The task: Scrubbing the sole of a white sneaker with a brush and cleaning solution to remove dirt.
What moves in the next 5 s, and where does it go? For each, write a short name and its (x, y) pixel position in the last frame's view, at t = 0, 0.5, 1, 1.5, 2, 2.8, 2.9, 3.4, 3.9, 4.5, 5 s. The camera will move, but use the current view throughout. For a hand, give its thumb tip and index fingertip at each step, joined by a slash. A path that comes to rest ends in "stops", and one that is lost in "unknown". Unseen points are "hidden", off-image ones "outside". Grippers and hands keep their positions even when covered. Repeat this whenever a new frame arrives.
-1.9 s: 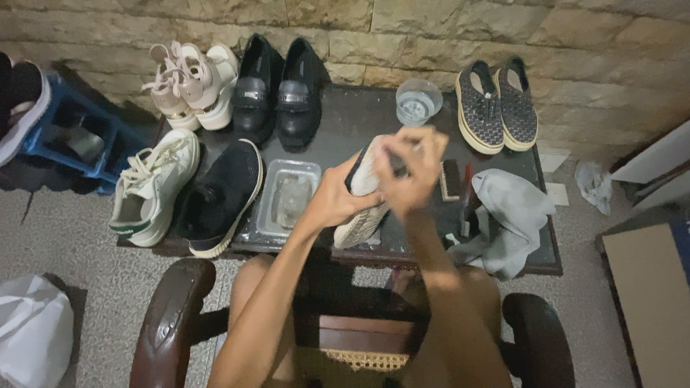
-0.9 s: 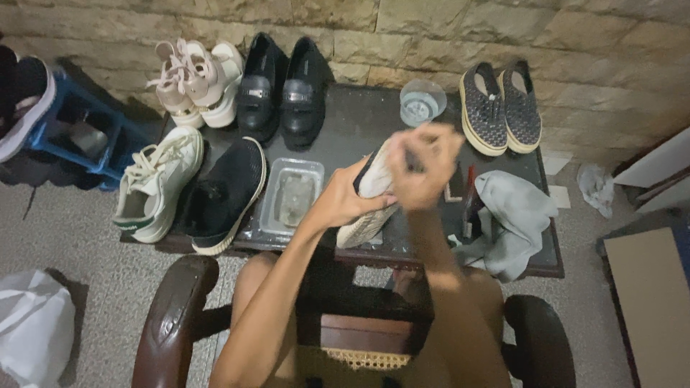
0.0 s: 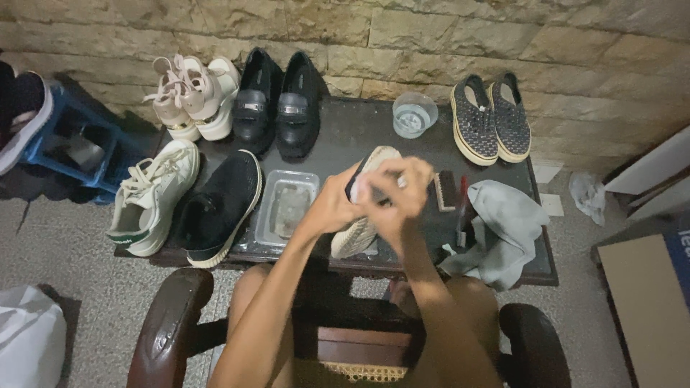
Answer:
black sneaker with white ribbed sole: (361, 203) (366, 203) (360, 206) (366, 204) (358, 204) (354, 188) (352, 188) (342, 190) (344, 191) (362, 199) (364, 197)
wooden scrub brush with pale yellow bristles: (388, 188) (423, 156) (379, 185) (419, 156) (381, 187) (419, 209) (426, 211) (439, 219) stops
small dark grey cloth: (370, 248) (370, 248) (370, 248) (370, 248) (370, 248) (370, 248) (370, 248) (388, 209) (400, 184) hidden (406, 174)
left hand: (377, 192)/(384, 171) (387, 211)/(384, 165) (382, 205)/(382, 178) (385, 212)/(386, 177) (382, 200)/(380, 176) (368, 183)/(349, 137) (367, 181)/(346, 136) (348, 184)/(329, 145) (352, 185)/(331, 145) (382, 204)/(370, 149) (382, 203)/(373, 170)
right hand: (360, 183)/(364, 181) (399, 142)/(401, 138) (357, 179)/(358, 174) (395, 143)/(393, 139) (356, 182)/(356, 178) (443, 180)/(438, 180) (454, 171)/(451, 173) (376, 183)/(386, 177) (437, 164)/(438, 158) (369, 192)/(362, 150) (351, 181)/(407, 142)

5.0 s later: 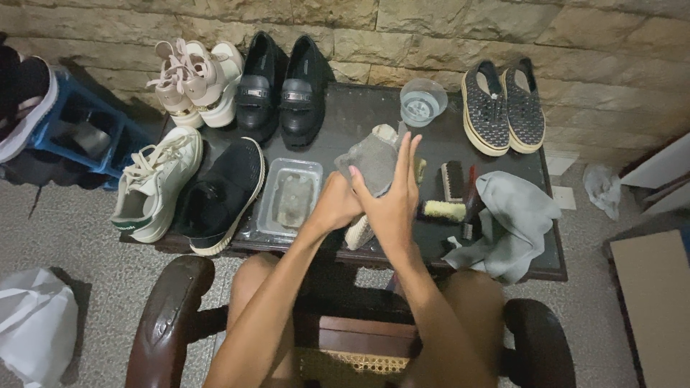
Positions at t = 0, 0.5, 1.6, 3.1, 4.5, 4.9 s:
black sneaker with white ribbed sole: (367, 188) (360, 185) (354, 181) (360, 198) (367, 173) (349, 173)
small dark grey cloth: (370, 164) (374, 186) (328, 174) (352, 181) (429, 173) (389, 230)
left hand: (384, 194)/(376, 160) (371, 183)/(358, 148) (364, 227)/(343, 128) (375, 204)/(381, 185) (372, 186)/(355, 155) (353, 162)/(333, 128)
right hand: (352, 171)/(411, 131) (345, 185)/(357, 164) (355, 190)/(337, 173) (371, 162)/(383, 145) (469, 161)/(465, 160) (381, 192)/(390, 171)

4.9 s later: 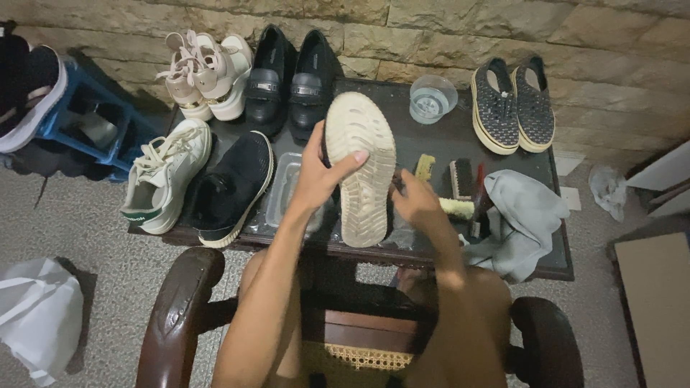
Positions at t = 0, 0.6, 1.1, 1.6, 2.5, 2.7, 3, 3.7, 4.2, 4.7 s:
black sneaker with white ribbed sole: (361, 167) (374, 171) (359, 166) (278, 166) (241, 170) (247, 169) (250, 167) (255, 167) (258, 166) (296, 160)
wooden scrub brush with pale yellow bristles: (454, 209) (448, 207) (442, 189) (357, 166) (302, 171) (312, 179) (330, 182) (327, 181) (332, 183) (373, 163)
small dark grey cloth: (400, 224) (368, 218) stops
left hand: (366, 156)/(345, 121) (380, 159)/(361, 123) (364, 152)/(342, 119) (269, 136)/(263, 120) (205, 122)/(218, 108) (208, 124)/(224, 111) (214, 122)/(229, 109) (225, 118)/(234, 107) (229, 120)/(238, 123) (285, 129)/(272, 110)
right hand: (389, 187)/(398, 167) (436, 223)/(447, 199) (439, 179)/(452, 160) (364, 172)/(372, 151) (320, 178)/(321, 159) (330, 187)/(327, 167) (352, 188)/(345, 167) (344, 190)/(341, 169) (351, 195)/(347, 173) (387, 173)/(392, 148)

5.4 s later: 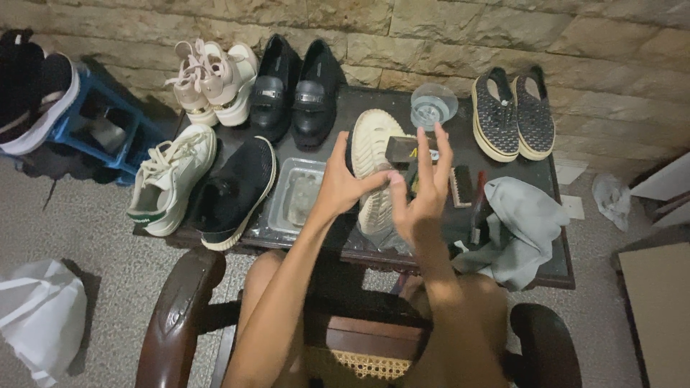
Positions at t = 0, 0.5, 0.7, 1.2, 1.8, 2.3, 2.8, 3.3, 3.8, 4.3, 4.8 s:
black sneaker with white ribbed sole: (376, 172) (383, 178) (382, 176) (386, 182) (385, 184) (386, 183) (388, 185) (386, 182) stops
wooden scrub brush with pale yellow bristles: (412, 150) (428, 153) (401, 166) (436, 147) (427, 161) (396, 180) (419, 158) (399, 176) (407, 169) (425, 148) (407, 156)
left hand: (390, 173)/(364, 142) (397, 186)/(389, 140) (388, 171)/(388, 135) (398, 194)/(397, 149) (399, 192)/(399, 154) (396, 188)/(396, 156) (406, 190)/(401, 163) (394, 183)/(390, 150) (391, 170)/(386, 136) (395, 188)/(388, 141) (397, 189)/(388, 144)
right hand: (397, 168)/(420, 128) (403, 153)/(416, 132) (370, 170)/(382, 151) (408, 143)/(418, 130) (400, 153)/(404, 150) (365, 176)/(370, 177) (388, 153)/(394, 154) (369, 183)/(374, 154) (374, 169)/(420, 136) (393, 161)/(425, 128) (375, 172)/(395, 144)

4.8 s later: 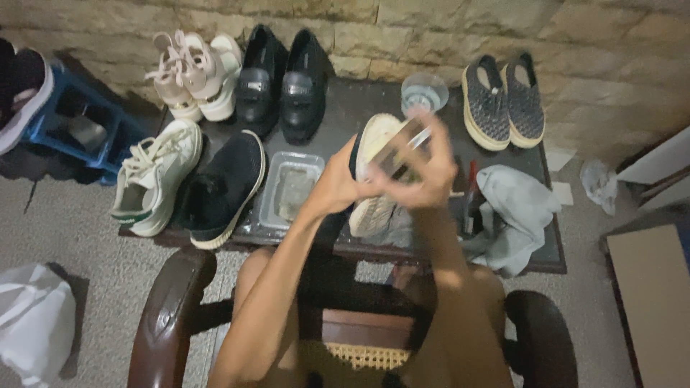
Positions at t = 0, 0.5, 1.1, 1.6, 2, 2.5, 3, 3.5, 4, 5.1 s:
wooden scrub brush with pale yellow bristles: (400, 149) (378, 170) (409, 145) (400, 146) (423, 129) (386, 168) (434, 131) (412, 152) (438, 132) (432, 136)
left hand: (390, 183)/(379, 137) (390, 191)/(380, 140) (393, 178)/(388, 142) (387, 182)/(387, 141) (395, 189)/(395, 144) (391, 205)/(393, 154) (393, 195)/(395, 161) (387, 199)/(384, 175) (394, 191)/(397, 156) (398, 191)/(390, 175)
right hand: (367, 166)/(387, 136) (351, 191)/(363, 161) (378, 161)/(392, 138) (370, 165)/(382, 139) (391, 137)/(411, 113) (354, 193)/(365, 169) (410, 137)/(423, 114) (375, 167)/(393, 141) (402, 142)/(423, 118) (402, 139)/(422, 120)

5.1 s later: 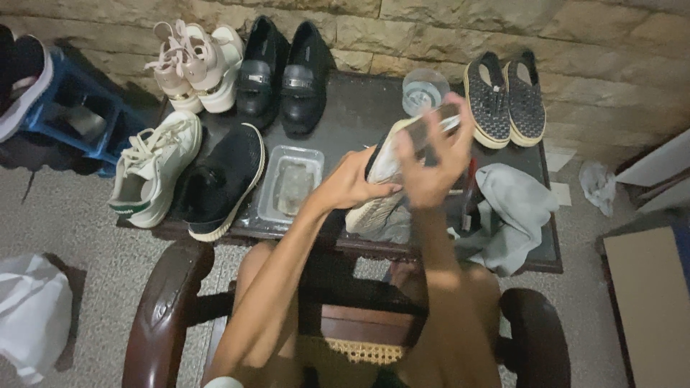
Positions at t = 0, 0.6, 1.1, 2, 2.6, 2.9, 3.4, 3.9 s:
wooden scrub brush with pale yellow bristles: (430, 129) (407, 145) (402, 154) (416, 125) (389, 150) (423, 128) (418, 125) (427, 127)
left hand: (395, 184)/(388, 169) (382, 182)/(380, 176) (385, 181)/(380, 169) (384, 181)/(382, 162) (374, 172)/(373, 163) (385, 177)/(387, 154) (385, 181)/(387, 161) (388, 182)/(376, 172)
right hand: (401, 132)/(420, 112) (371, 162)/(389, 137) (369, 172)/(386, 147) (382, 136)/(401, 109) (355, 164)/(373, 140) (392, 128)/(411, 108) (389, 126)/(409, 103) (399, 130)/(418, 109)

